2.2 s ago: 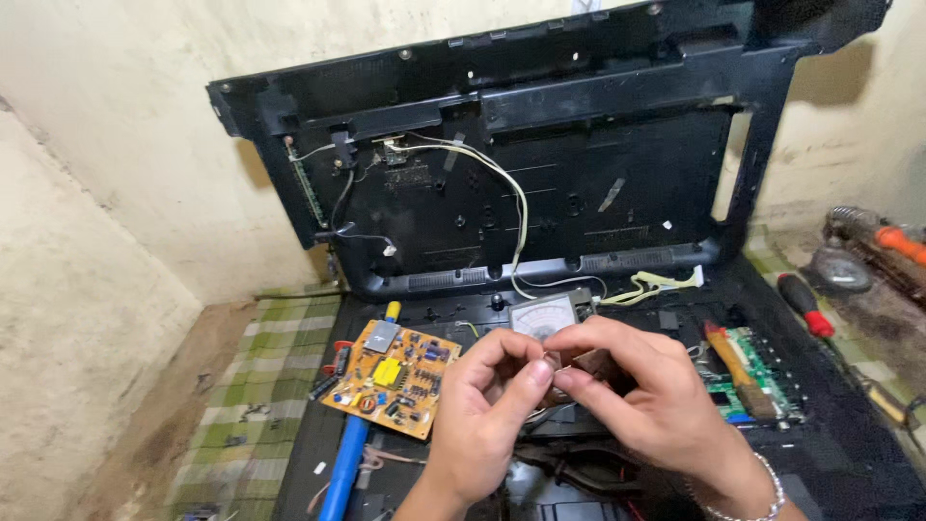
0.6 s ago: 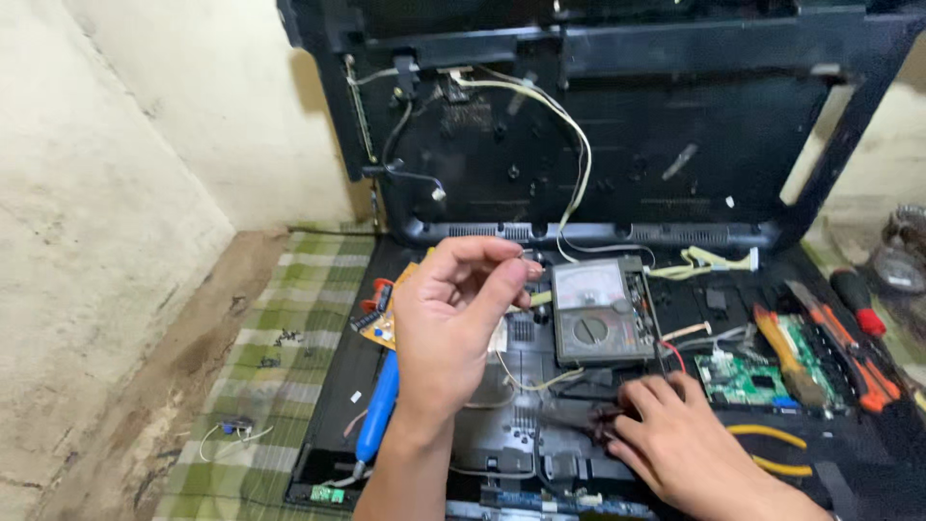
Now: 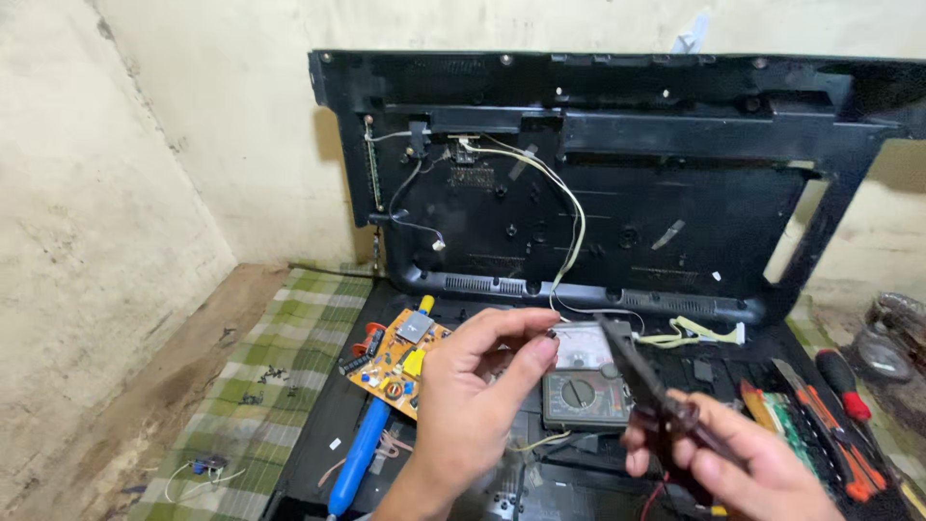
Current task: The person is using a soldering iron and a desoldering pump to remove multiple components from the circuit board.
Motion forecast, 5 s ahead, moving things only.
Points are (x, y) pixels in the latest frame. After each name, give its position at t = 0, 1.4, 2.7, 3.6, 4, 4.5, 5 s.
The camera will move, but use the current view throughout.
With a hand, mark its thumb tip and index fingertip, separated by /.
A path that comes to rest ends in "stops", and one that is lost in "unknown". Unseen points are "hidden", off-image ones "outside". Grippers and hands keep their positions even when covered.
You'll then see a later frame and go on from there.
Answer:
long-nose pliers with dark red handles: (663, 407) (625, 425) stops
right hand: (697, 460)/(659, 440) (682, 442)/(652, 474) (665, 456)/(642, 470) (663, 459)/(636, 470) (656, 457)/(633, 469) (655, 458)/(635, 470) (644, 457)/(623, 468)

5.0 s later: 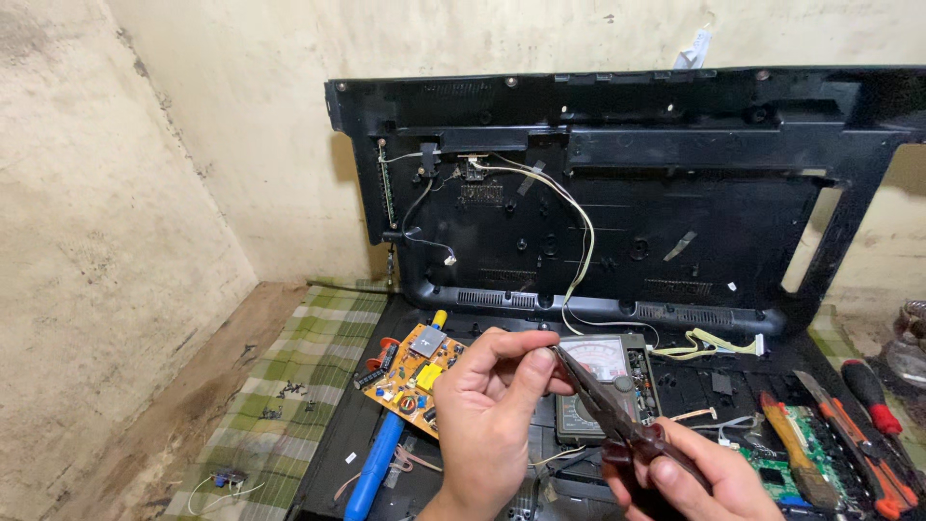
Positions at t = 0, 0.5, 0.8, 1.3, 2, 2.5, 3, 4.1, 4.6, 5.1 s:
small diode with wire leads: (553, 346) (557, 347) (558, 351) (558, 353) (551, 347) (535, 333) (542, 351) (550, 361) (548, 363) (554, 375)
long-nose pliers with dark red handles: (625, 428) (626, 434) (627, 439) (627, 439) (626, 444) (636, 428) (628, 441) (618, 446) (619, 450) (631, 458)
left hand: (546, 351)/(556, 341) (555, 355)/(564, 340) (555, 356)/(567, 347) (554, 358)/(566, 350) (545, 350)/(555, 337) (529, 347)/(532, 332) (539, 357)/(540, 342) (546, 368)/(546, 356) (546, 367)/(546, 360) (549, 379)/(550, 373)
right hand: (654, 466)/(634, 479) (677, 470)/(641, 487) (681, 469)/(624, 483) (680, 469)/(627, 489) (677, 471)/(637, 489) (662, 469)/(638, 472) (667, 480)/(642, 487) (664, 478)/(646, 501) (656, 472)/(617, 470) (672, 469)/(632, 483)

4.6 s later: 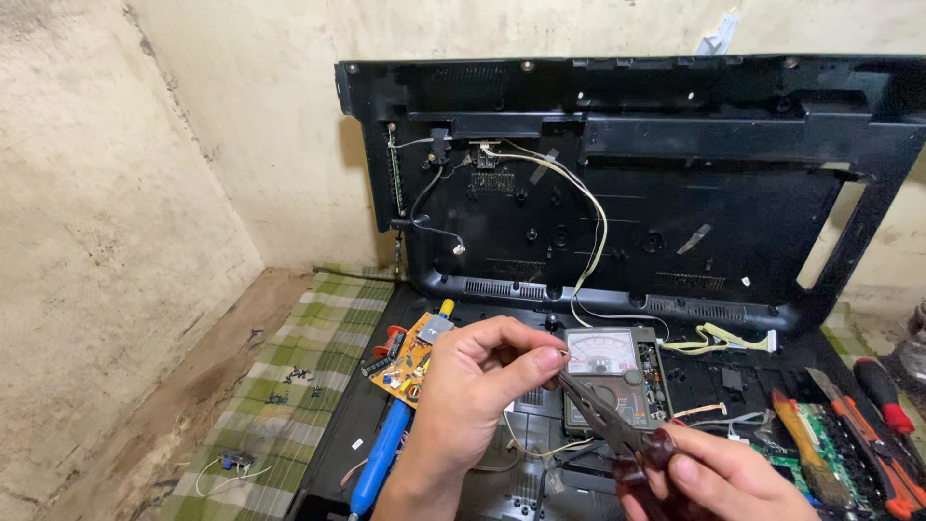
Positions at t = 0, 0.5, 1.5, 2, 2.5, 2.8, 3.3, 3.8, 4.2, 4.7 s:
small diode with wire leads: (564, 355) (570, 367) (573, 394) (577, 393) (558, 368) (560, 351) (566, 348) (565, 343) (566, 329) (566, 329)
long-nose pliers with dark red handles: (631, 444) (644, 453) (651, 466) (648, 468) (646, 459) (637, 450) (637, 437) (632, 437) (633, 424) (632, 420)
left hand: (562, 359)/(562, 352) (565, 371)/(566, 365) (570, 395)/(597, 380) (574, 397)/(583, 379) (555, 370)/(555, 360) (555, 350)/(553, 342) (560, 345)/(557, 346) (561, 342)/(559, 342) (562, 332)/(560, 331) (557, 330)/(568, 317)
right hand: (670, 468)/(629, 464) (686, 464)/(643, 477) (713, 473)/(673, 504) (710, 480)/(647, 490) (670, 497)/(639, 457) (667, 450)/(607, 464) (674, 479)/(648, 488) (663, 474)/(645, 485) (652, 462)/(637, 474) (654, 453)/(618, 457)

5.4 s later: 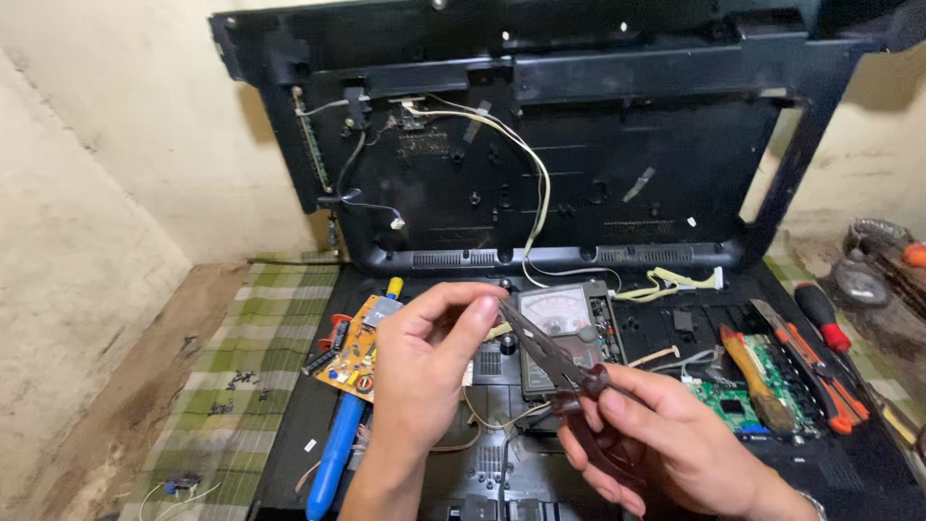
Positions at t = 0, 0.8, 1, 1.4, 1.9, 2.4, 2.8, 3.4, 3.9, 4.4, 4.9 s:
small diode with wire leads: (496, 298) (497, 295) (501, 290) (497, 283) (484, 315) (472, 343) (468, 336) (458, 347) (439, 368) (443, 366) (457, 343)
long-nose pliers with dark red handles: (572, 382) (564, 378) (568, 368) (651, 333) (657, 354) (662, 372) stops
orange circuit board: (362, 350) (362, 350) (362, 350) (362, 350) (362, 350) (362, 350) (402, 355) (412, 371) stops
left hand: (492, 304)/(503, 298) (490, 294)/(496, 287) (492, 292)/(498, 287) (492, 291)/(500, 278) (516, 354)/(525, 325) (465, 344)/(444, 325) (376, 324)/(338, 326) (381, 335)/(356, 313) (375, 334)/(359, 325) (374, 332)/(358, 325) (364, 335)/(351, 329)
right hand: (600, 401)/(596, 428) (589, 392)/(581, 419) (588, 386)/(574, 417) (646, 344)/(680, 353) (618, 340)/(617, 322) (478, 347)/(462, 334) (473, 343)/(471, 330) (462, 358)/(456, 342) (453, 383)/(440, 372) (455, 368)/(445, 362) (467, 350)/(459, 341)

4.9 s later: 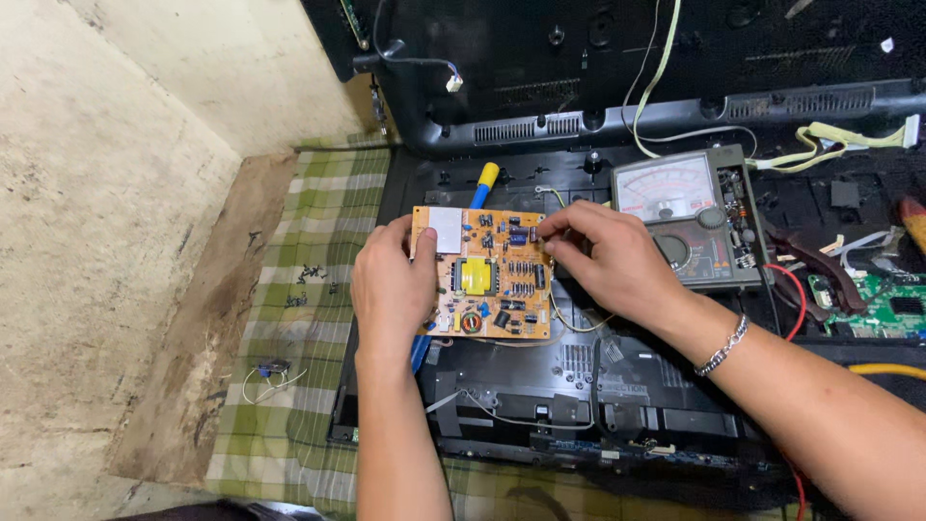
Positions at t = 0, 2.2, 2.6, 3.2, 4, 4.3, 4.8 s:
small diode with wire leads: (538, 237) (560, 230) hidden hidden hidden hidden hidden
orange circuit board: (482, 274) (460, 278) stops
red multimeter probe: hidden hidden outside (601, 287) (565, 304) (568, 319) (605, 324)
black multimeter probe: hidden hidden hidden (636, 314) (588, 314) (584, 332) (576, 371)
left hand: (426, 230)/(411, 224) (551, 237)/(552, 223) (628, 294)/(647, 295) (575, 256)/(581, 252) (553, 247)/(557, 245) (540, 239)/(547, 239) (541, 247)/(545, 239)

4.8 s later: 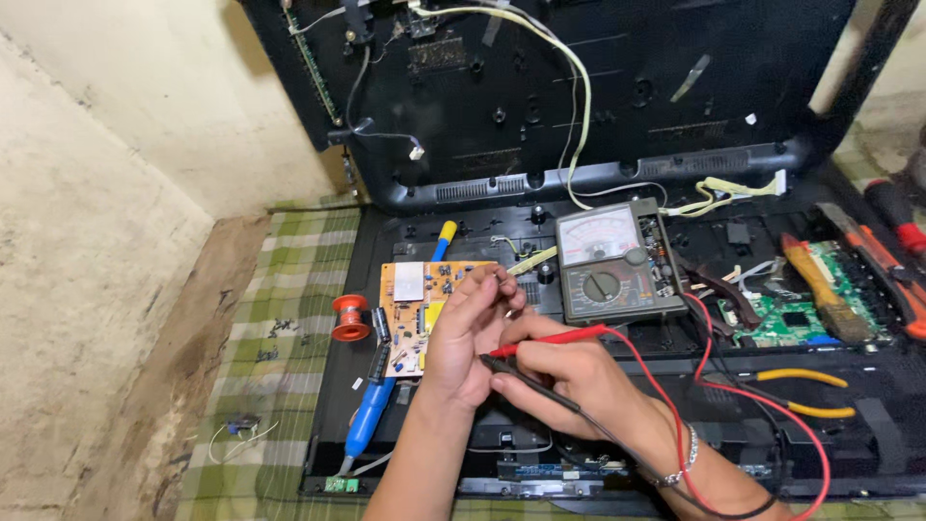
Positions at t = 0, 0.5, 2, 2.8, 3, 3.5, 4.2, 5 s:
small diode with wire leads: hidden (521, 287) (512, 281) (528, 290) (536, 293) (546, 295) (501, 281) (453, 262)
red multimeter probe: (550, 340) (607, 306) (618, 304) (601, 312) (601, 309) (612, 310) (695, 285) (695, 285)
black multimeter probe: (530, 382) (586, 350) (608, 341) (602, 345) (603, 344) (615, 347) (774, 251) (774, 251)
left hand: (496, 283)/(499, 276) (514, 291)/(521, 280) (501, 290)/(495, 280) (525, 299)/(521, 297) (530, 303)/(528, 301) (541, 305)/(538, 303) (498, 288)/(495, 272) (443, 271)/(445, 262)
right hand: (498, 379)/(545, 387) (556, 334)/(586, 353) (584, 327)/(570, 340) (570, 324)/(562, 346) (564, 322)/(561, 342) (574, 321)/(575, 346) (546, 280)/(524, 258) (462, 266)/(453, 244)

